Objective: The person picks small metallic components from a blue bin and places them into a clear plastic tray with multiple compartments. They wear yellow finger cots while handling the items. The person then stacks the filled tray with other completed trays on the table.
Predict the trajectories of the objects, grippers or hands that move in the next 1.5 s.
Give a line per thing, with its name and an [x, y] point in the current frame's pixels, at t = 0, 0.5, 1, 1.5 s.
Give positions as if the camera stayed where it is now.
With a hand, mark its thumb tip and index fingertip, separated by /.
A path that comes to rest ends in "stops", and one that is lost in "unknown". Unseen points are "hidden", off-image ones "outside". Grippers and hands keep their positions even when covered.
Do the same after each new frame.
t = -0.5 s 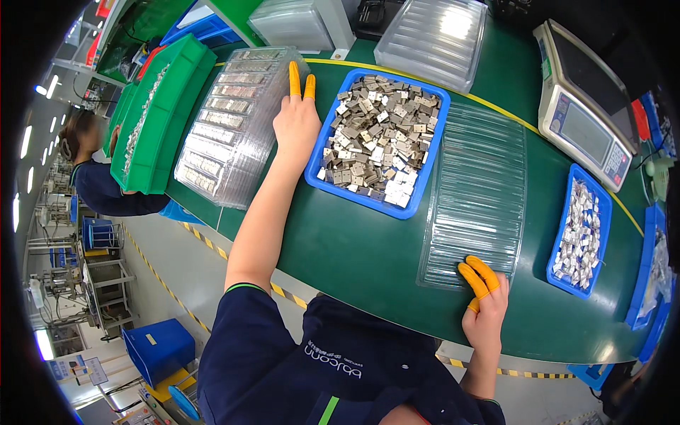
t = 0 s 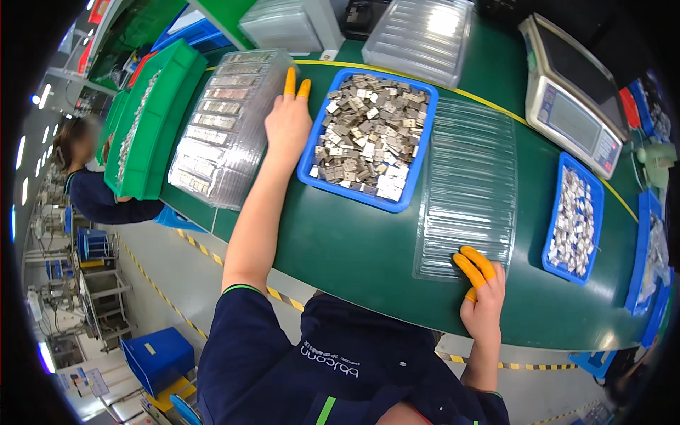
empty clear plastic compartment tray: [470, 188] [470, 196] [466, 230] [463, 233]
left hand: [302, 106]/[304, 87] [377, 131]/[391, 107] [436, 282]/[464, 258] [392, 150]/[397, 116]
right hand: [475, 290]/[462, 259] [452, 293]/[439, 271] [565, 207]/[593, 201] [556, 201]/[565, 196]

